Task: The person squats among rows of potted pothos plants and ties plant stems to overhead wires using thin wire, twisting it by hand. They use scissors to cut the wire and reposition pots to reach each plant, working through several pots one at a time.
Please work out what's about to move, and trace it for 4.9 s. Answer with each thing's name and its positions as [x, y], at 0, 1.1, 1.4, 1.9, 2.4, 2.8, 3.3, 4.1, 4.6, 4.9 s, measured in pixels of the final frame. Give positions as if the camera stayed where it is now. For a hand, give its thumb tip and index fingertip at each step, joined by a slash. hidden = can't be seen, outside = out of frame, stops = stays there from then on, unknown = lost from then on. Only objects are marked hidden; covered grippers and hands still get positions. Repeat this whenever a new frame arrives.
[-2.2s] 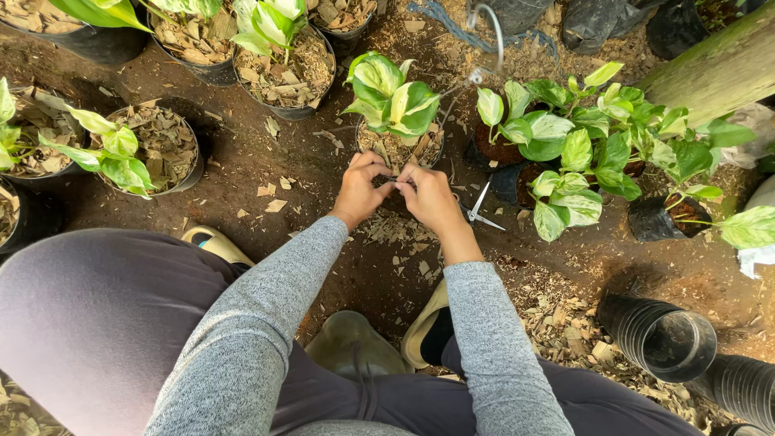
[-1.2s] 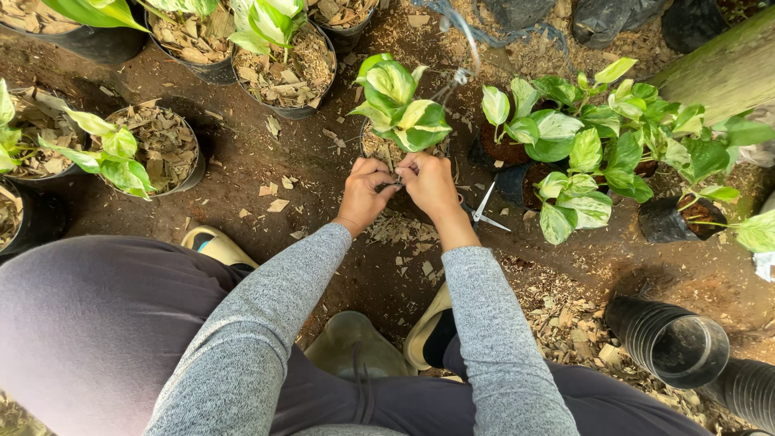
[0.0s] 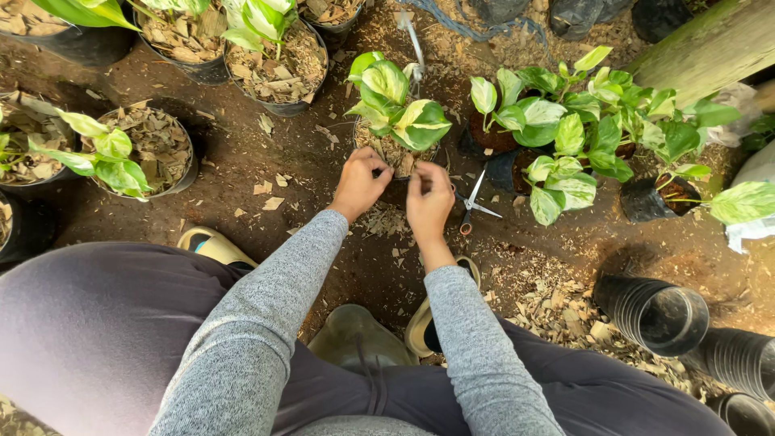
wire pot hanger with hook: [418, 70] [376, 54] [359, 43] [368, 42] [374, 51] [354, 43] [372, 49] stops
scissors with orange and black handles: [470, 203] [470, 203] [470, 203] [470, 203] [470, 203] [470, 203] [470, 208] [436, 215] [396, 215] [391, 220]
left hand: [389, 172]/[386, 170] [376, 185]/[380, 171] [376, 177]/[381, 170] [391, 171]/[386, 169] [384, 170]/[380, 170] [387, 170]/[382, 168] [392, 171]/[386, 172] stops
right hand: [416, 176]/[420, 165] [389, 184]/[394, 175] [388, 183]/[393, 176] [390, 182]/[393, 179] [389, 184]/[392, 179] [387, 188]/[393, 181] [452, 217]/[476, 214] [426, 203]/[424, 214] [391, 235]/[394, 231] [389, 244]/[395, 217]

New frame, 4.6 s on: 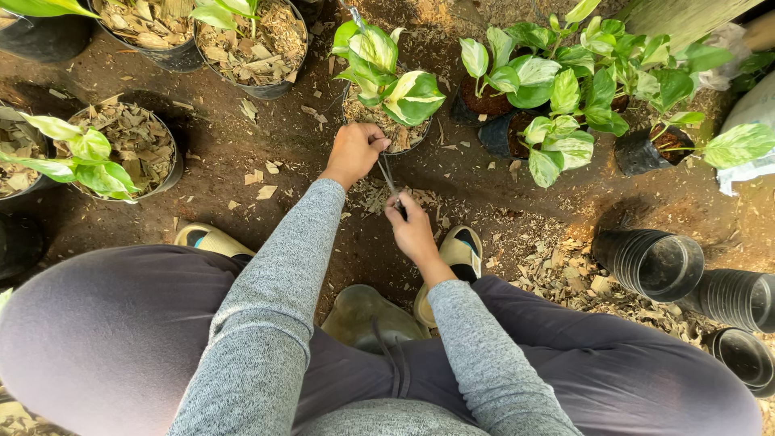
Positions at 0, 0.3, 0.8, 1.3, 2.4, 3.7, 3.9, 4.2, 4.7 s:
scissors with orange and black handles: [394, 191] [389, 197] [394, 196] [394, 193] [387, 191] [402, 179] [412, 182] stops
right hand: [390, 212]/[392, 208] [389, 221]/[392, 193] [389, 205]/[393, 202] [389, 199]/[393, 204] [384, 200]/[374, 206] [404, 184]/[397, 198] [415, 185]/[405, 199] [417, 184]/[423, 194] [417, 184]/[423, 192]

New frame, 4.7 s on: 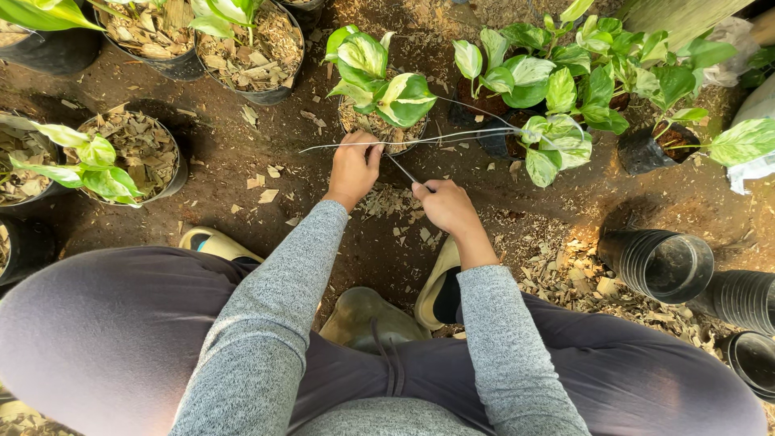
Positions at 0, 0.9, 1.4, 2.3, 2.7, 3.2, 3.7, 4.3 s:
wire pot hanger with hook: [494, 131] [494, 131] [494, 131] [487, 131] [495, 100] [529, 93] [560, 42] [506, 1]
scissors with orange and black handles: [413, 179] [411, 170] [446, 171] [445, 134] stops
left hand: [379, 147]/[377, 147] [379, 150]/[374, 149] [379, 147]/[375, 146] [345, 143]/[332, 96] [360, 137]/[359, 82] [357, 134]/[340, 110] [331, 109]/[336, 96] [350, 117]/[339, 112]
right hand: [414, 185]/[421, 193] [414, 176]/[423, 181] [449, 178]/[446, 185] [424, 128]/[435, 88] [432, 109]/[427, 89] [434, 83]/[452, 60] [410, 36]/[406, 22] [442, 0]/outside

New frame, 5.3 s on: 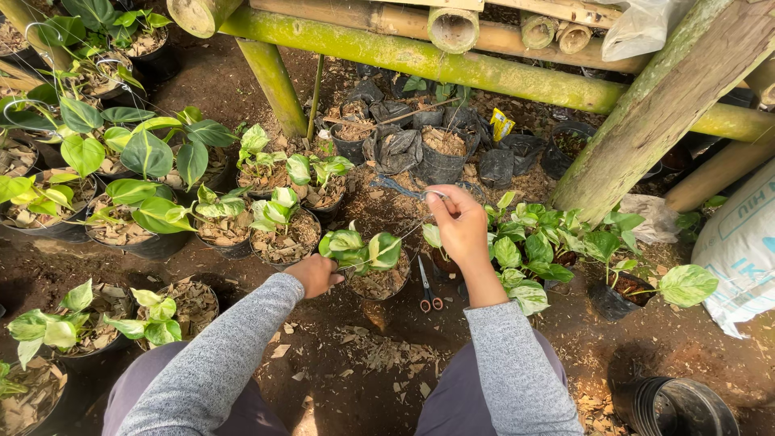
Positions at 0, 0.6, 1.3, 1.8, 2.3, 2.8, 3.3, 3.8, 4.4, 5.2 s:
wire pot hanger with hook: [426, 218] [437, 214] [451, 215] [451, 217] [417, 193] [391, 182] [393, 178] [395, 176] [389, 184] [395, 186]
left hand: [345, 278]/[330, 280] [350, 268]/[336, 279] [364, 265]/[349, 283] [361, 260]/[350, 279] [366, 260]/[357, 279] [367, 264]/[357, 285] [363, 262]/[352, 279] [377, 274]/[369, 280] [359, 284]/[355, 285] [357, 258]/[357, 270]
right hand: [429, 197]/[429, 191] [435, 254]/[457, 224] [384, 285]/[401, 285] [381, 289]/[400, 286] [402, 277]/[409, 262] [409, 263]/[414, 245] [417, 261]/[418, 262] [362, 309]/[365, 297] [360, 306]/[356, 302] [377, 304]/[377, 300]

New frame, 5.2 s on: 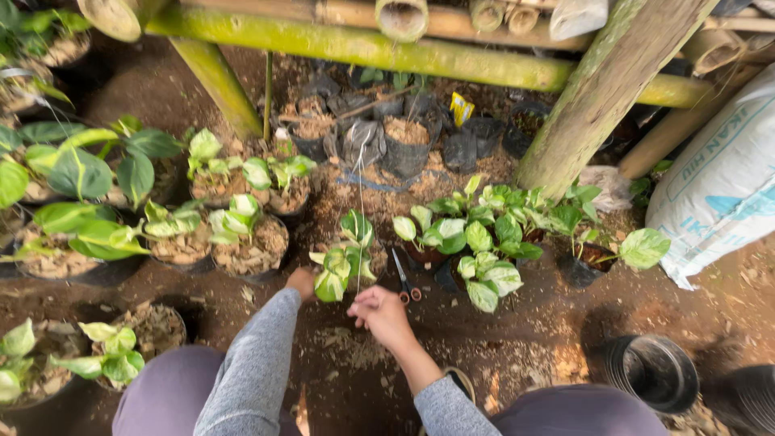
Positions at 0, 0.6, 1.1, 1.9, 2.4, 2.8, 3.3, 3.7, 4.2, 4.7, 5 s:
wire pot hanger with hook: [360, 182] [363, 182] [344, 187] [408, 175] [367, 169] [338, 170] [332, 174] [333, 173] [330, 175] [326, 169] [326, 169]
left hand: [329, 259]/[330, 271] [345, 271]/[317, 261] [332, 270]/[308, 271] [342, 271]/[320, 254] [329, 271]/[319, 257] [333, 289]/[340, 271] [338, 293]/[344, 280] [338, 292]/[347, 280] stops
right hand: [354, 305]/[355, 300] [387, 319]/[389, 313] [390, 303]/[391, 296] [360, 289]/[364, 284] [353, 285]/[354, 284] [349, 287]/[350, 285] [350, 288]/[350, 285] [351, 287]/[353, 282] [353, 289]/[355, 285] [353, 288]/[352, 275] [349, 285]/[352, 280]

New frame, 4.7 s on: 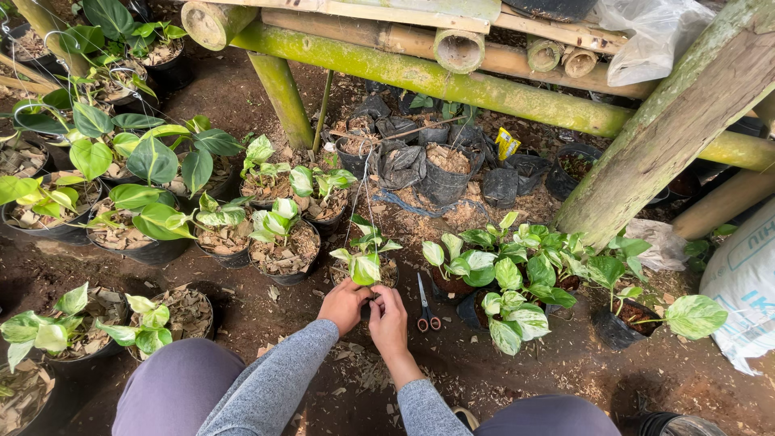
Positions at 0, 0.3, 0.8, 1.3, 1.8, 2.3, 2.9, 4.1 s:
wire pot hanger with hook: [366, 185] [366, 185] [362, 188] [366, 189] [374, 199] [394, 210] [393, 214] [390, 208]
right hand: [373, 304]/[374, 291] [370, 301]/[374, 296] [376, 298]/[380, 294] [380, 301]/[382, 302] [390, 302]/[395, 306] [389, 294]/[394, 294] [392, 292]/[397, 293] [382, 303]/[386, 306]

